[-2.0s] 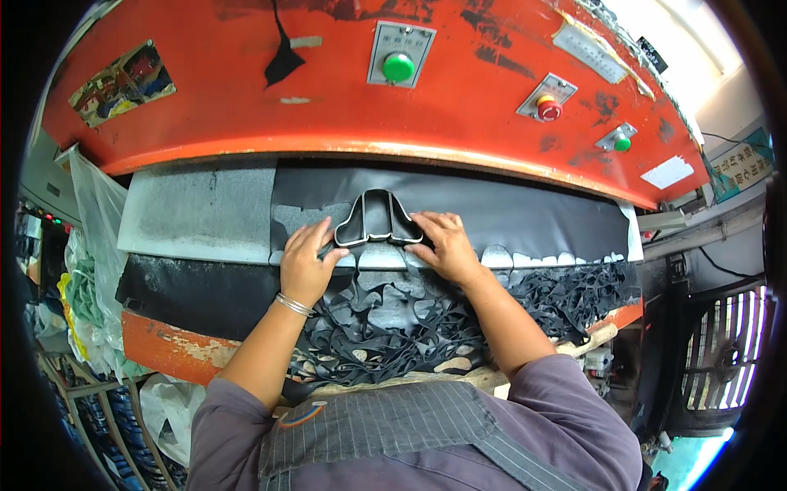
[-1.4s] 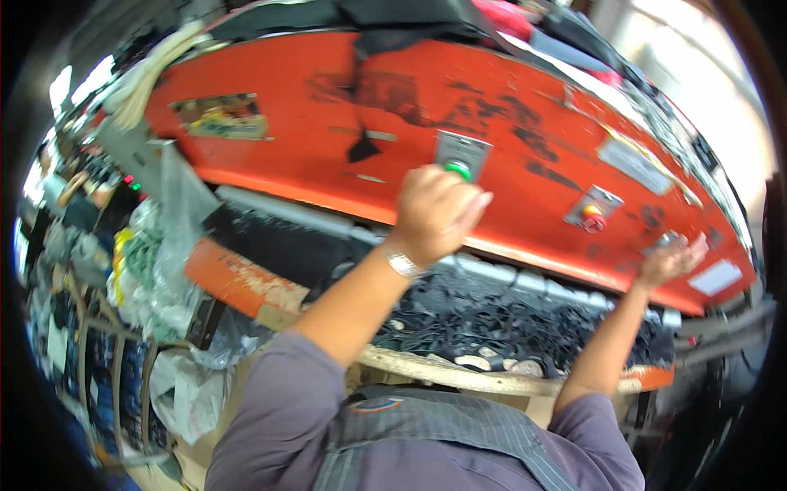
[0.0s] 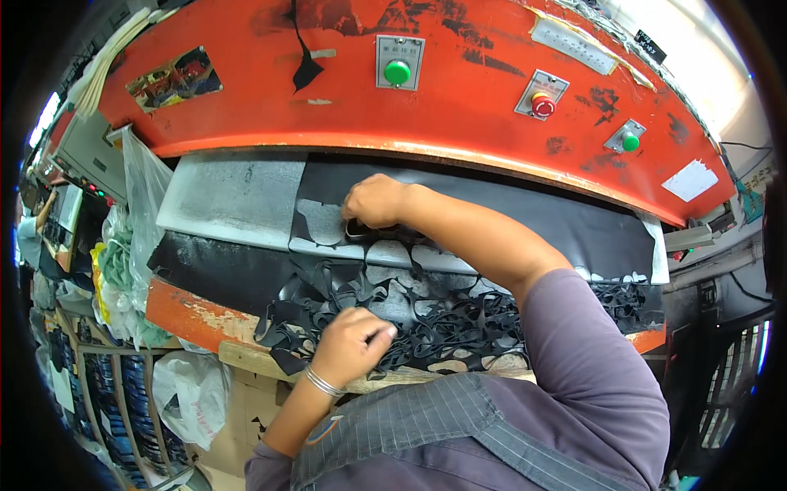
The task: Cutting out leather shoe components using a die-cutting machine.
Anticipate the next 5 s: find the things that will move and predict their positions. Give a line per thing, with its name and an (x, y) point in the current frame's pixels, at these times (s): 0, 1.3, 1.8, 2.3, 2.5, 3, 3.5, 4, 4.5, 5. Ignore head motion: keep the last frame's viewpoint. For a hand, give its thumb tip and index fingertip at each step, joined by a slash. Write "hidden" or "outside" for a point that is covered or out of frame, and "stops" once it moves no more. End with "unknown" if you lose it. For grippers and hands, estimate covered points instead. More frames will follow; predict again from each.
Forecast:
metal cutting die: (373, 227) (443, 217) (443, 224) (443, 231) (442, 234) (441, 228) (491, 232) (493, 236) (491, 228) hidden
sliding press table with white board and wooden handle: (406, 268) (420, 272) (449, 288) (420, 285) (411, 277) (416, 286) stops
left hand: (390, 333)/(386, 331) (406, 235)/(390, 198) (426, 159)/(406, 176) (433, 379)/(424, 379) (430, 381)/(418, 385) (421, 293)/(420, 286) (461, 261)/(455, 224) (466, 260)/(459, 236) (448, 226)/(436, 199) (416, 266)/(399, 276)
right hand: (360, 215)/(356, 215) (441, 250)/(474, 207) (650, 167)/(675, 170) (448, 401)/(452, 379) (456, 400)/(458, 381) (421, 217)/(416, 215) (513, 238)/(518, 226) (510, 269)/(519, 238) (554, 222)/(573, 199) (561, 255)/(574, 237)

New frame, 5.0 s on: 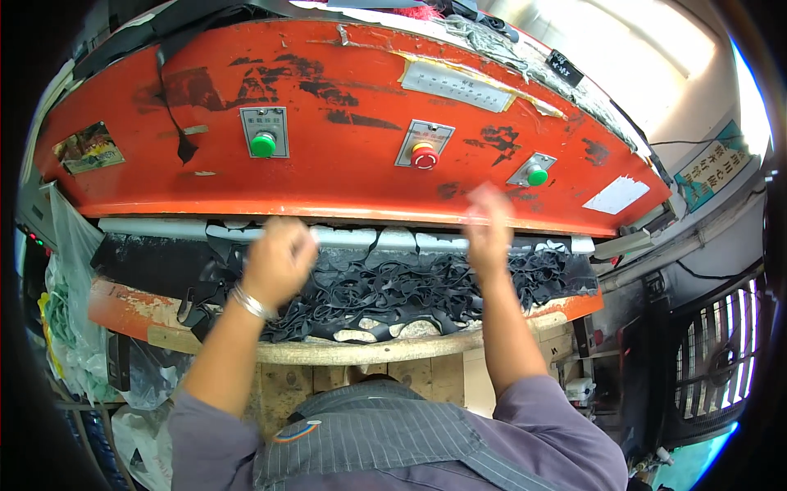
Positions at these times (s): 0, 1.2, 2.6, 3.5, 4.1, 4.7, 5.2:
metal cutting die: hidden (375, 204) (407, 206) (439, 215) (453, 216) hidden hidden
black leather sheet with cut-out webbing: (387, 258) (387, 258) (399, 241) (387, 235) stops
left hand: (313, 241)/(300, 251) (354, 317)/(362, 282) (378, 205)/(375, 192) (404, 227)/(396, 195) (290, 150)/(293, 152) (435, 354)/(422, 343) (441, 343)/(423, 346)
right hand: (460, 226)/(473, 209) (377, 186)/(373, 184) (553, 194)/(562, 194) (444, 245)/(458, 215) (506, 177)/(523, 166) (438, 358)/(435, 336) (432, 216)/(429, 213)

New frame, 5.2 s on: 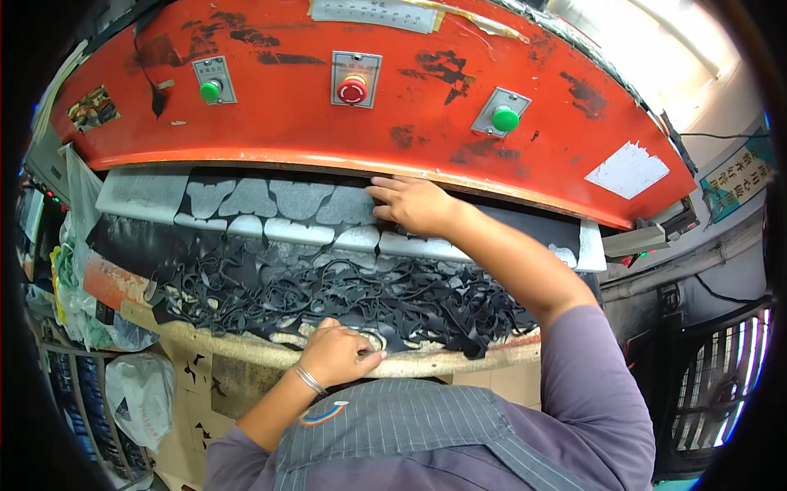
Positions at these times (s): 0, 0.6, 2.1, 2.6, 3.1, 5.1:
left hand: (382, 359)/(365, 358) (420, 245)/(415, 211) (318, 263)/(308, 274) (391, 357)/(381, 349) (435, 271)/(429, 266) (361, 284)/(349, 292)
right hand: (388, 216)/(387, 213) (464, 211)/(469, 205) (427, 312)/(441, 288) (414, 367)/(414, 348) (440, 204)/(432, 202) (481, 319)/(494, 297)

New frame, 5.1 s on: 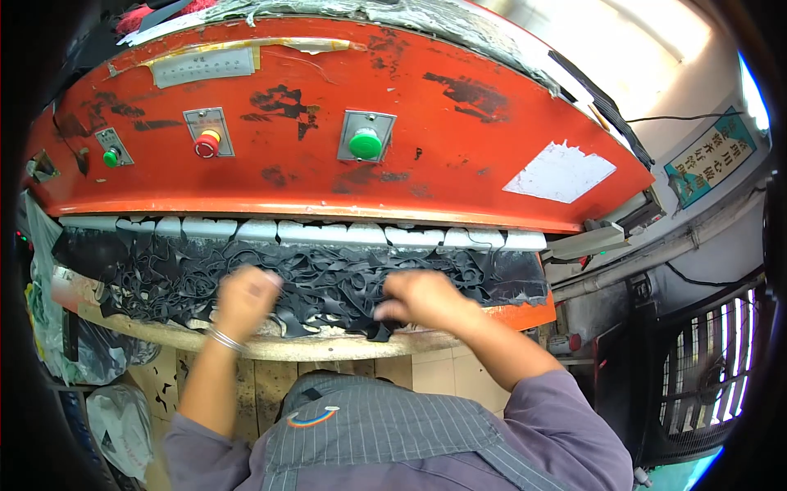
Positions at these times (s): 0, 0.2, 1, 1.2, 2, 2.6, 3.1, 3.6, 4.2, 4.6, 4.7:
metal cutting die: hidden hidden (395, 226) (396, 259) (417, 330) (403, 305) (393, 287) (435, 220) (440, 230) stops
sliding press table with white board and wooden handle: (240, 254) (234, 259) (264, 272) stops
stack of cut black leather pieces: hidden hidden hidden (385, 259) (395, 354) (281, 457) hidden hidden hidden hidden hidden
left hand: (258, 276)/(251, 284) (348, 343)/(341, 342) (393, 298)/(378, 272) (396, 283)/(374, 257) (402, 351)/(392, 324) (278, 482)/(273, 468) outside (378, 238)/(370, 221) (415, 252)/(411, 230) (422, 253)/(420, 232) (420, 252)/(418, 231)
right hand: (380, 309)/(395, 286) (387, 363)/(392, 336) (390, 253)/(401, 209) (406, 287)/(406, 237) (408, 342)/(393, 335) (397, 247)/(408, 239) (409, 262)/(403, 263) (448, 234)/(453, 227) (461, 252)/(463, 227) stops

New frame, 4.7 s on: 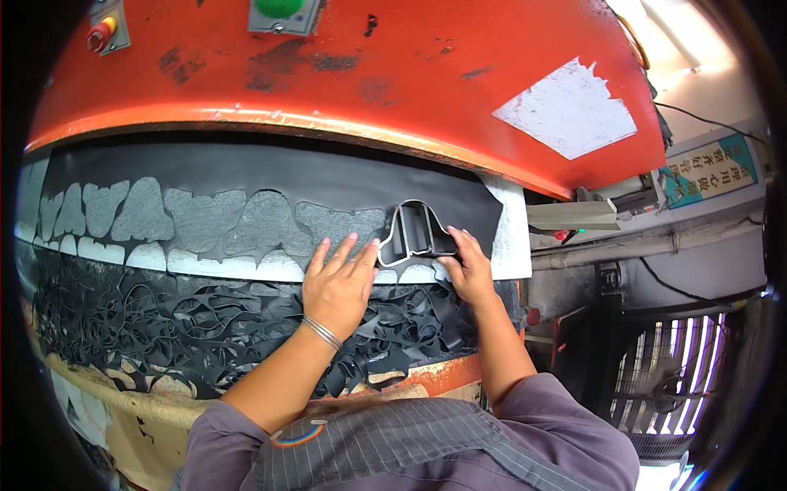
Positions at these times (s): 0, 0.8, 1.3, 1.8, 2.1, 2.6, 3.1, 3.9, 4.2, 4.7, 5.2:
metal cutting die: (416, 234) (409, 233) (412, 232) (412, 232) (416, 230) hidden hidden (419, 217) (429, 209) (451, 213) (450, 208)
sliding press table with white board and wooden handle: (209, 282) (209, 282) (209, 282) (209, 278) (164, 292) (164, 292) (177, 295) (259, 284) (259, 284) (259, 284) (245, 270)
left hand: (376, 272)/(376, 243) (362, 269)/(357, 243) (374, 270)/(369, 247) (368, 267)/(365, 245) (267, 209)/(246, 174) unknown
right hand: (440, 260)/(450, 229) (443, 250)/(451, 215) (436, 256)/(447, 225) (431, 257)/(445, 223) (432, 267)/(455, 235) (216, 188)/(261, 130) (322, 398)/(322, 376) (406, 180)/(398, 172) (466, 196)/(470, 174) (442, 248)/(471, 205) (442, 244)/(471, 199)

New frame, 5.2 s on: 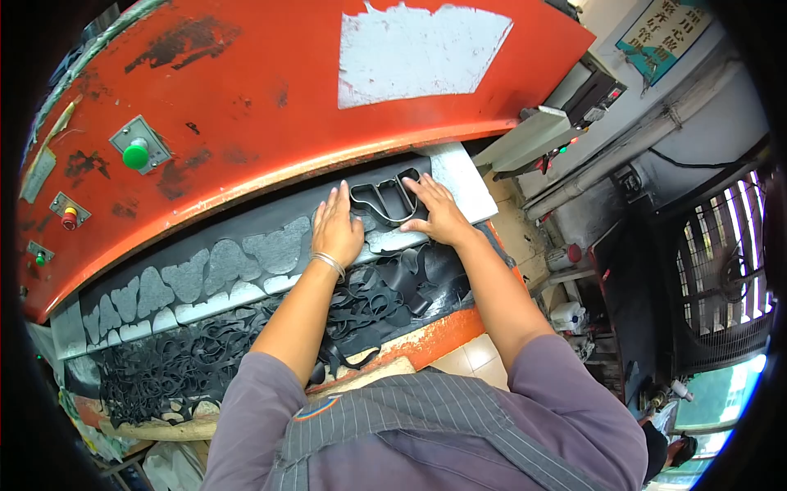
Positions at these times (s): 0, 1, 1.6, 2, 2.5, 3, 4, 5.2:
metal cutting die: (386, 199) hidden (381, 187) (370, 199) (393, 294) (383, 342) (383, 342) (124, 318)
black leather sheet with cut-out webbing: (228, 252) (228, 252) (228, 252) (228, 252) (228, 252) (232, 264) (202, 280) (152, 301)
sliding press table with white board and wooden handle: (234, 309) (204, 326) (219, 295) (240, 322) stops
left hand: (351, 220)/(336, 184) (163, 360)/(163, 355) (286, 392)/(281, 395) (260, 389)/(277, 375) unknown
right hand: (402, 232)/(409, 181) (288, 374)/(290, 346) (350, 388)/(343, 370) (364, 220)/(375, 177) (397, 309)/(380, 276) (444, 206)/(467, 194) (468, 225)/(490, 210) (115, 309)/(122, 282)

